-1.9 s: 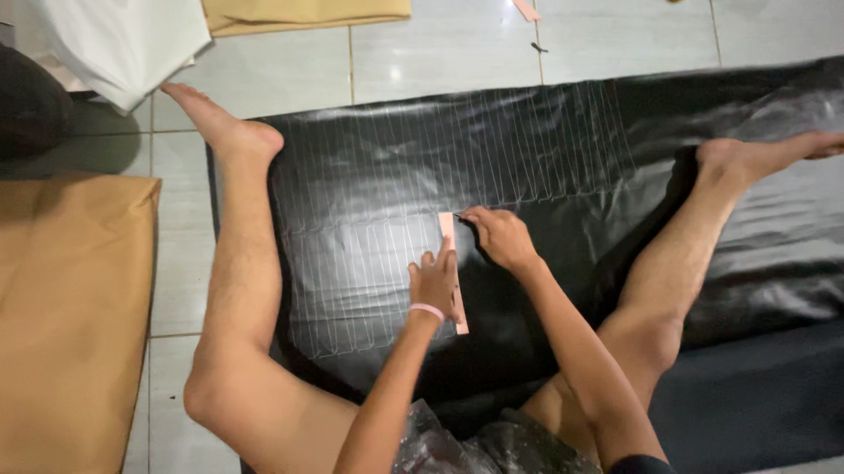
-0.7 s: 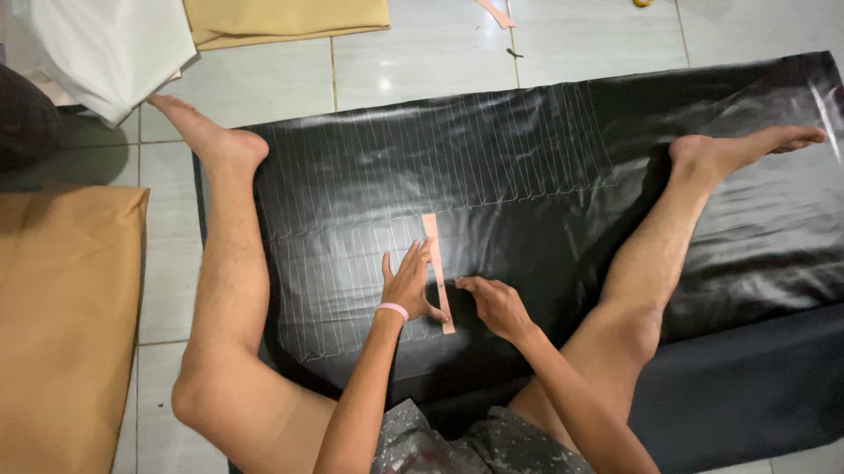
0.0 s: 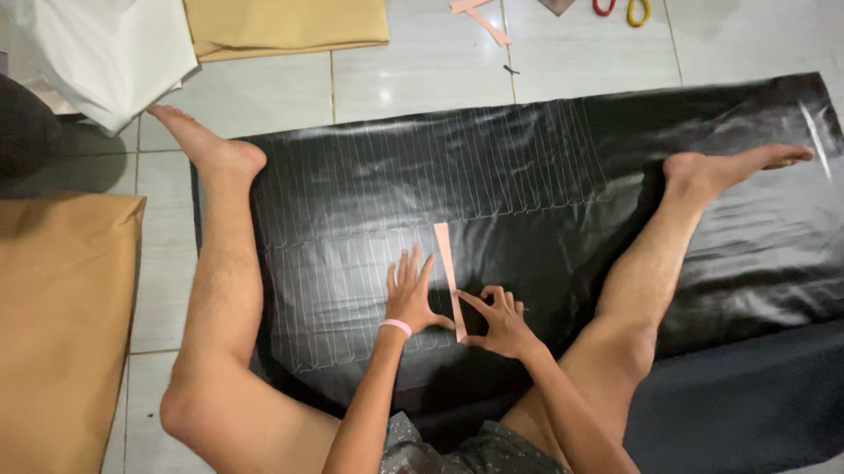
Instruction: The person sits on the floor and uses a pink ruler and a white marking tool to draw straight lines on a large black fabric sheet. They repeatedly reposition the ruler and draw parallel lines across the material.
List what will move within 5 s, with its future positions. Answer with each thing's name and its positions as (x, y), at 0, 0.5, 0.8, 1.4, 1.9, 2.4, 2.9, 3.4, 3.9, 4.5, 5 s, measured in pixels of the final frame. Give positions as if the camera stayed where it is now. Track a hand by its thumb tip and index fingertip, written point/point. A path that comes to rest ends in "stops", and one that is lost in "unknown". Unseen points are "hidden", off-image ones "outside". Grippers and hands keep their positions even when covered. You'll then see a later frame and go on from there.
thin marking pen: (525, 309) (527, 307) (527, 308) (524, 307) (523, 306) hidden hidden hidden (462, 342) (455, 291) (489, 296)
left hand: (453, 332)/(440, 255) (456, 329)/(441, 257) (456, 330)/(442, 257) (455, 335)/(440, 258) (454, 333)/(438, 257) (496, 304)/(480, 288) (490, 306)/(473, 278) (460, 309)/(455, 271) (451, 333)/(438, 274) (451, 336)/(438, 273) (456, 336)/(444, 267)
right hand: (466, 345)/(462, 294) (464, 345)/(459, 296) (464, 345)/(459, 297) (459, 342)/(458, 295) (460, 342)/(458, 296) (463, 319)/(452, 314) (466, 316)/(459, 315) (464, 221)/(459, 218) (487, 360)/(466, 345) (473, 298)/(462, 292) (476, 304)/(479, 284)

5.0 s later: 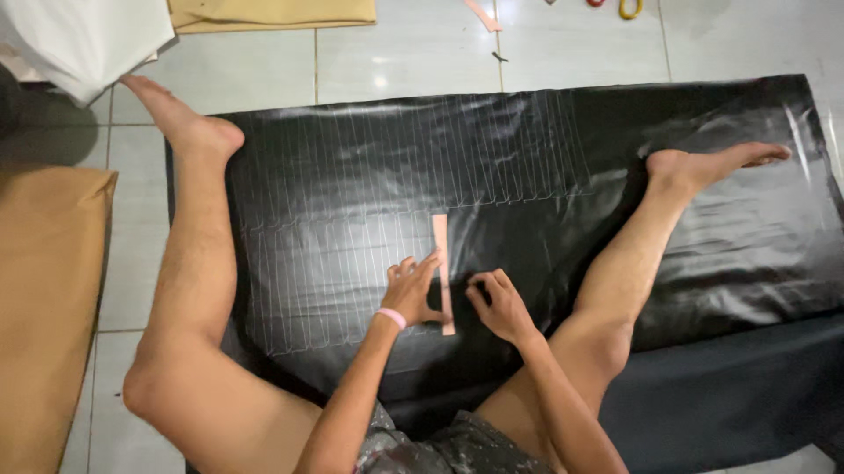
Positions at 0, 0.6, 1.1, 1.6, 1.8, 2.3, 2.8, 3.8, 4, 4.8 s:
pink ruler strip: (444, 274) (446, 270) (444, 268) (444, 267) (443, 263) (448, 262) (450, 265) (446, 266) (444, 269) (480, 311)
thin marking pen: (481, 289) (520, 295) (518, 293) (518, 292) hidden hidden hidden (463, 324) (456, 280) hidden
left hand: (447, 329)/(437, 259) (448, 318)/(437, 253) (449, 319)/(439, 254) (448, 322)/(436, 254) (457, 314)/(457, 261) (498, 284)/(472, 264) (480, 286)/(472, 253) (451, 317)/(441, 247) (448, 319)/(438, 242) (487, 341)/(478, 339)
right hand: (468, 297)/(472, 277) (454, 328)/(456, 280) (453, 327)/(454, 278) (452, 328)/(455, 279) (464, 285)/(483, 248) (454, 300)/(444, 309) (453, 223)/(445, 219) (489, 332)/(470, 322) (477, 289)/(464, 283) (529, 319)/(526, 314)

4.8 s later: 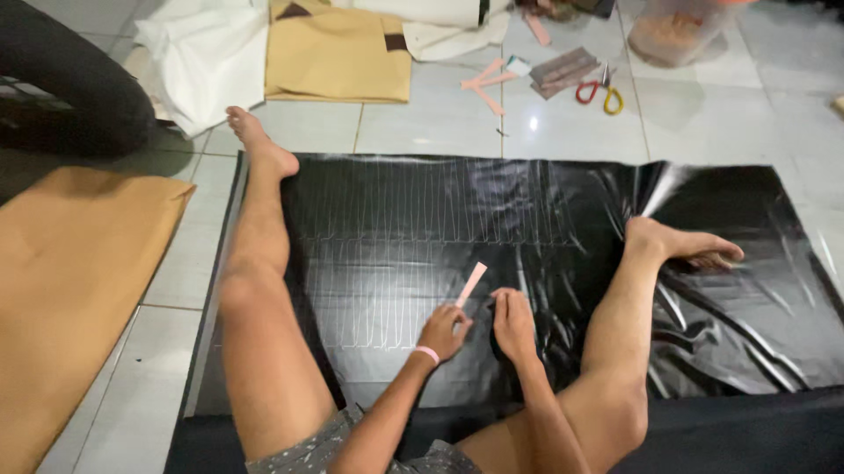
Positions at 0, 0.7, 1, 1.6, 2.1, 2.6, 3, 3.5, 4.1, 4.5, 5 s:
thin marking pen: hidden hidden (525, 334) (518, 329) (516, 325) hidden hidden hidden hidden hidden (472, 333)
left hand: (467, 324)/(460, 323) (453, 326)/(442, 290) (454, 333)/(450, 279) (452, 333)/(452, 278) (450, 335)/(449, 276) (467, 302)/(462, 269) (327, 145)/(310, 113) (335, 154)/(325, 127) (477, 316)/(477, 298) (458, 335)/(451, 280) (461, 332)/(453, 275)
right hand: (499, 298)/(499, 296) (469, 364)/(471, 320) (464, 353)/(466, 311) (462, 350)/(462, 309) (458, 347)/(459, 305) (474, 283)/(469, 272) (458, 317)/(453, 321) (457, 318)/(454, 323) (473, 248)/(464, 246) (479, 290)/(468, 280) (493, 341)/(479, 330)

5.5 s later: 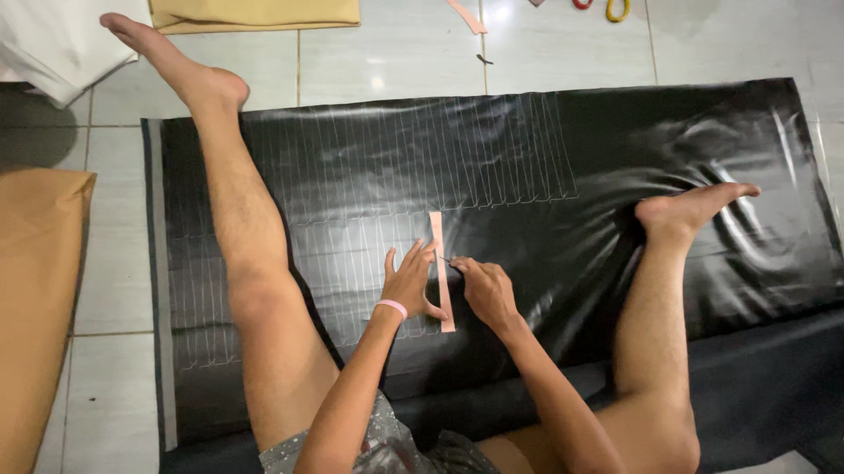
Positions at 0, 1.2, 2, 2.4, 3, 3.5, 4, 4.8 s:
pink ruler strip: (442, 271) (454, 267) stops
thin marking pen: (448, 262) (531, 295) (529, 289) hidden hidden hidden (472, 312) (461, 252)
left hand: (445, 323)/(433, 255) (456, 315)/(449, 246) (453, 310)/(444, 250) (473, 301)/(470, 277) (480, 279)/(477, 259) (458, 315)/(449, 256) (460, 312)/(446, 243) (459, 314)/(446, 241)
right hand: (467, 267)/(455, 261) (465, 325)/(463, 279) (467, 317)/(468, 270) (454, 313)/(446, 304) (465, 247)/(460, 245) (474, 247)/(462, 240) (500, 320)/(481, 310) (477, 258)/(466, 254)

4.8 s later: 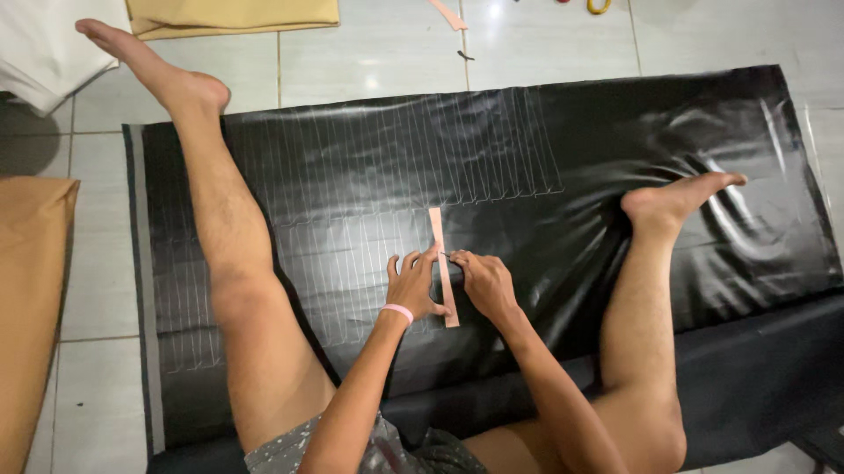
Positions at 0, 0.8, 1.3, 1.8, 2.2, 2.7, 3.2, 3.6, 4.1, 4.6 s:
thin marking pen: (448, 255) (499, 278) (528, 291) (527, 291) hidden hidden hidden hidden (480, 305) (461, 251)
left hand: (448, 317)/(433, 245) (457, 313)/(444, 249) (457, 311)/(446, 247) (458, 310)/(447, 245) (434, 288)/(421, 221) (278, 137)/(216, 53) (463, 307)/(466, 250) (462, 314)/(452, 251) stops
right hand: (463, 262)/(453, 257) (468, 328)/(465, 280) (464, 325)/(462, 279) (463, 324)/(460, 278) (486, 258)/(486, 254) (462, 319)/(455, 314) (463, 207)/(453, 204) (486, 315)/(470, 292) (505, 318)/(487, 308) (481, 259)/(469, 253)

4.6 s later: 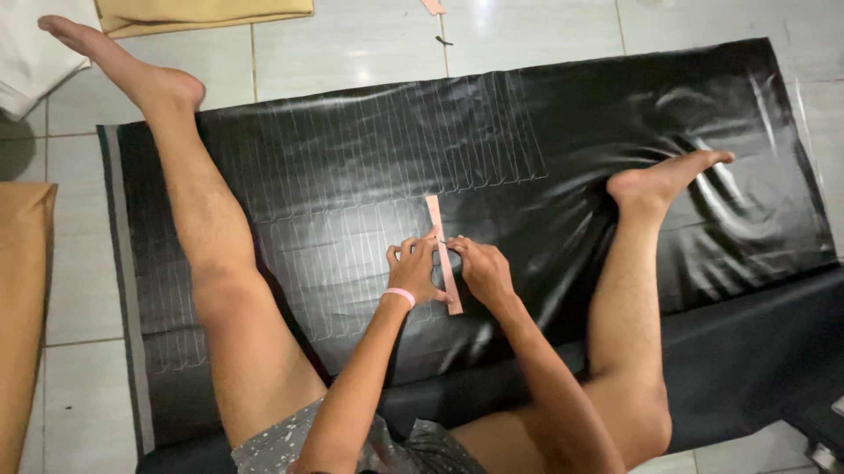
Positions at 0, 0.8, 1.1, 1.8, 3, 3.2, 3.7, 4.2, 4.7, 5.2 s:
pink ruler strip: (443, 254) (468, 286) (470, 285) (475, 291) (452, 294) (446, 286) (445, 281) (443, 281) (440, 274) (440, 274)
thin marking pen: (446, 242) hidden hidden hidden hidden hidden (521, 307) (520, 308) hidden hidden
left hand: (451, 306)/(437, 244) (421, 360)/(411, 318) (142, 428)/(132, 420) (370, 152)/(363, 150) (446, 310)/(426, 267) (448, 321)/(430, 263) (447, 321)/(436, 262) (448, 328)/(437, 262) (467, 292)/(455, 274) (466, 304)/(461, 281)
right hand: (466, 250)/(453, 244) (480, 337)/(479, 290) (476, 329)/(481, 293) (481, 333)/(489, 307) (465, 344)/(461, 302) (463, 340)/(457, 298) (457, 339)/(455, 298) (457, 339)/(454, 300) (451, 289)/(443, 273) (453, 323)/(449, 322)

